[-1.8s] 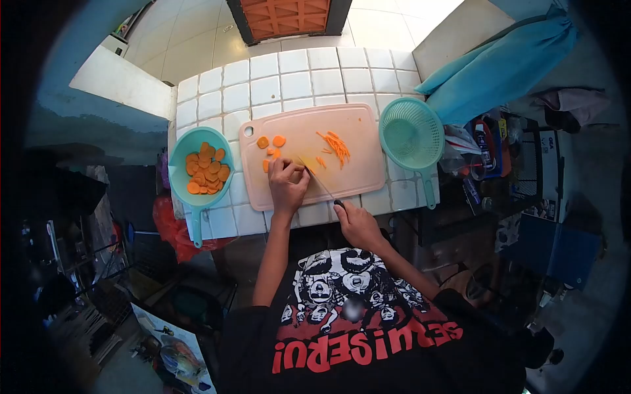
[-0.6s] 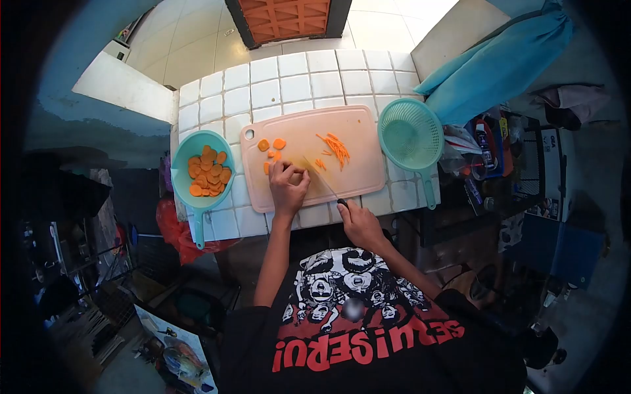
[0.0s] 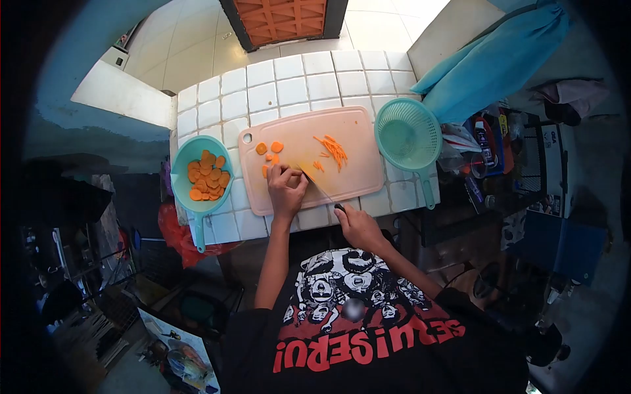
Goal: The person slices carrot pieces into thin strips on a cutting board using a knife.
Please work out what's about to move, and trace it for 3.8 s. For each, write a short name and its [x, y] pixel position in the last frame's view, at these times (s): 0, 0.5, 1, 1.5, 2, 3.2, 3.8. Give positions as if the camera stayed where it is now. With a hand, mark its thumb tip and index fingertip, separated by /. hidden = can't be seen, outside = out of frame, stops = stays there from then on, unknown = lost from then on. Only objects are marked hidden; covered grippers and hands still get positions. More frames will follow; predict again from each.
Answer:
black-handled kitchen knife: [325, 194] [350, 172] [358, 173] [348, 178] [345, 182] [352, 172] [362, 177]
small bunch of carrot strips: [318, 166] [318, 166] [329, 143] hidden hidden hidden hidden
left hand: [301, 176]/[298, 175] [321, 171]/[319, 165] [328, 154]/[324, 134] [307, 168]/[315, 154] [293, 159]/[299, 143] [283, 151]/[273, 144] [318, 163]/[329, 142]
right hand: [336, 211]/[343, 214] [356, 192]/[364, 191] [362, 192]/[374, 189] [356, 197]/[366, 194] [352, 199]/[362, 197] [360, 189]/[364, 191] [369, 197]/[377, 187]

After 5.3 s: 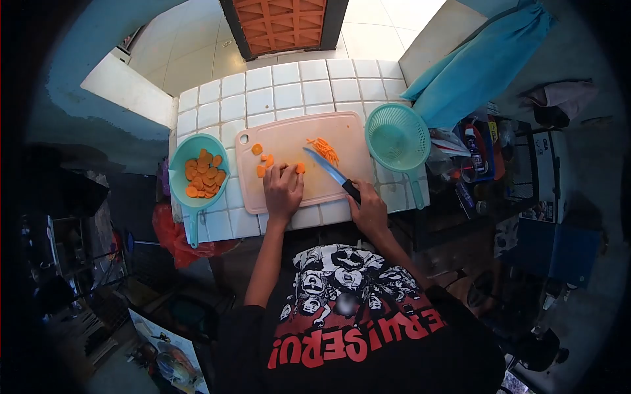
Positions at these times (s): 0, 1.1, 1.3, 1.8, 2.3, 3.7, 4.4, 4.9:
black-handled kitchen knife: [338, 176] [333, 186] [333, 186] [333, 186] [338, 180] [322, 191] [316, 183] [308, 196]
right hand: [349, 195]/[354, 182] [361, 236]/[358, 236] [366, 241]/[363, 242] [345, 200]/[353, 190] [344, 198]/[349, 195] [333, 206]/[335, 210] [323, 201]/[323, 208] [313, 213]/[311, 224]

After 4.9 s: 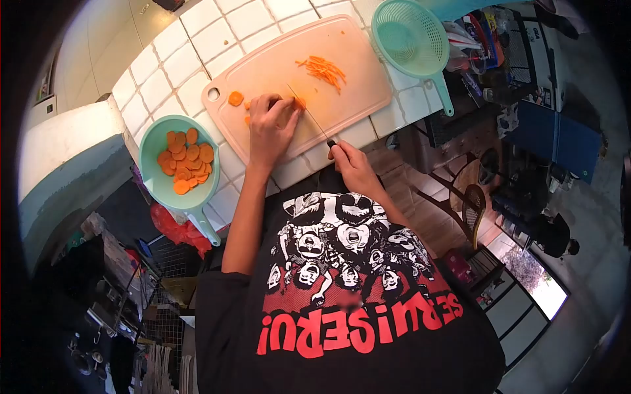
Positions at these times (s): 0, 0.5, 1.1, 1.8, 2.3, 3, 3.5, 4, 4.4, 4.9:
black-handled kitchen knife: [320, 129] [318, 129] [319, 129] [336, 126] [349, 122] [326, 126] [320, 129] [319, 129] [319, 131] [325, 137]
thick round carrot slice: [300, 102] [300, 101] [301, 101] [311, 112] [304, 100] [300, 103] stops
half carrot slice: hidden hidden hidden [297, 102] [289, 95] [277, 84] stops
left hand: [298, 112]/[291, 101] [299, 109]/[291, 102] [299, 109]/[293, 101] [301, 110]/[298, 99] [316, 98]/[308, 95] [298, 112]/[293, 100] stops
right hand: [333, 148]/[333, 159] [331, 147]/[330, 155] [332, 146]/[335, 150] [348, 146]/[346, 162] [357, 142]/[353, 156] [335, 146]/[336, 152] [332, 150]/[333, 154] [331, 150]/[335, 155] [329, 151]/[336, 156] [333, 155]/[340, 161]

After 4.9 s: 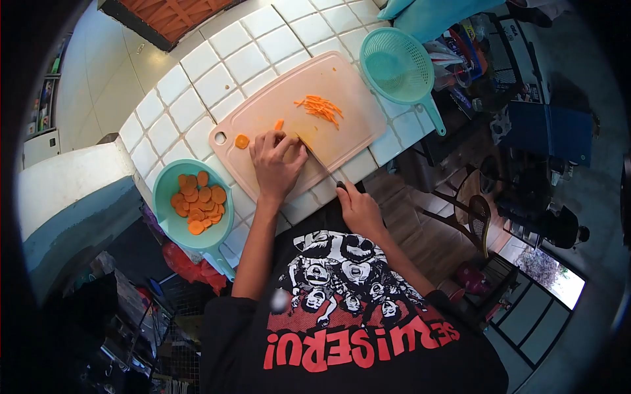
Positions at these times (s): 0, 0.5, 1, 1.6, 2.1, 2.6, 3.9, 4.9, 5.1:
black-handled kitchen knife: [328, 171] [325, 166] [324, 168] [333, 158] [324, 168] stops

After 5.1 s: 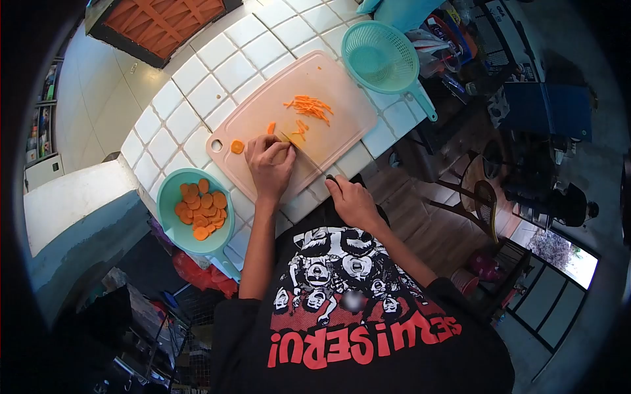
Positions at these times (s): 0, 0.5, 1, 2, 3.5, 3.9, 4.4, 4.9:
black-handled kitchen knife: [317, 165] [325, 160] [313, 164] [312, 164] [332, 159] [324, 154] [325, 150] [318, 149]
half carrot slice: [271, 128] [271, 128] [271, 128] [271, 128] hidden [271, 128] [280, 132] [285, 135]
left hand: [291, 149]/[287, 146] [292, 148]/[287, 146] [290, 150]/[286, 147] [292, 151]/[286, 148] [296, 140]/[303, 114] [270, 132]/[267, 126] [280, 135]/[275, 129] [284, 143]/[278, 136]
right hand: [328, 182]/[338, 190] [333, 177]/[342, 185] [323, 180]/[334, 188] [322, 180]/[330, 188] [338, 175]/[350, 173] [335, 166]/[342, 166] [335, 164]/[338, 174] [328, 167]/[330, 176]

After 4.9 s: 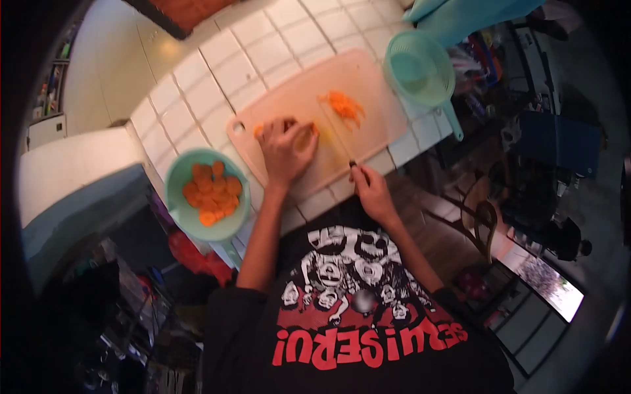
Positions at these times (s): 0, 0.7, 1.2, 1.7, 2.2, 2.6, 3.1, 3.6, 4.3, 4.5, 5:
black-handled kitchen knife: [344, 149] [348, 152] [335, 158] [335, 160] [334, 161] [336, 160] [342, 169] [336, 165] [341, 161] [333, 163] [334, 163]
right hand: [352, 169]/[351, 178] [358, 173]/[355, 186] [344, 174]/[345, 181] [346, 176]/[345, 182] [343, 177]/[347, 183] [344, 176]/[348, 182] [350, 184]/[355, 192] [345, 181]/[349, 192] [349, 176]/[351, 187] [343, 179]/[344, 191] [342, 180]/[346, 190]

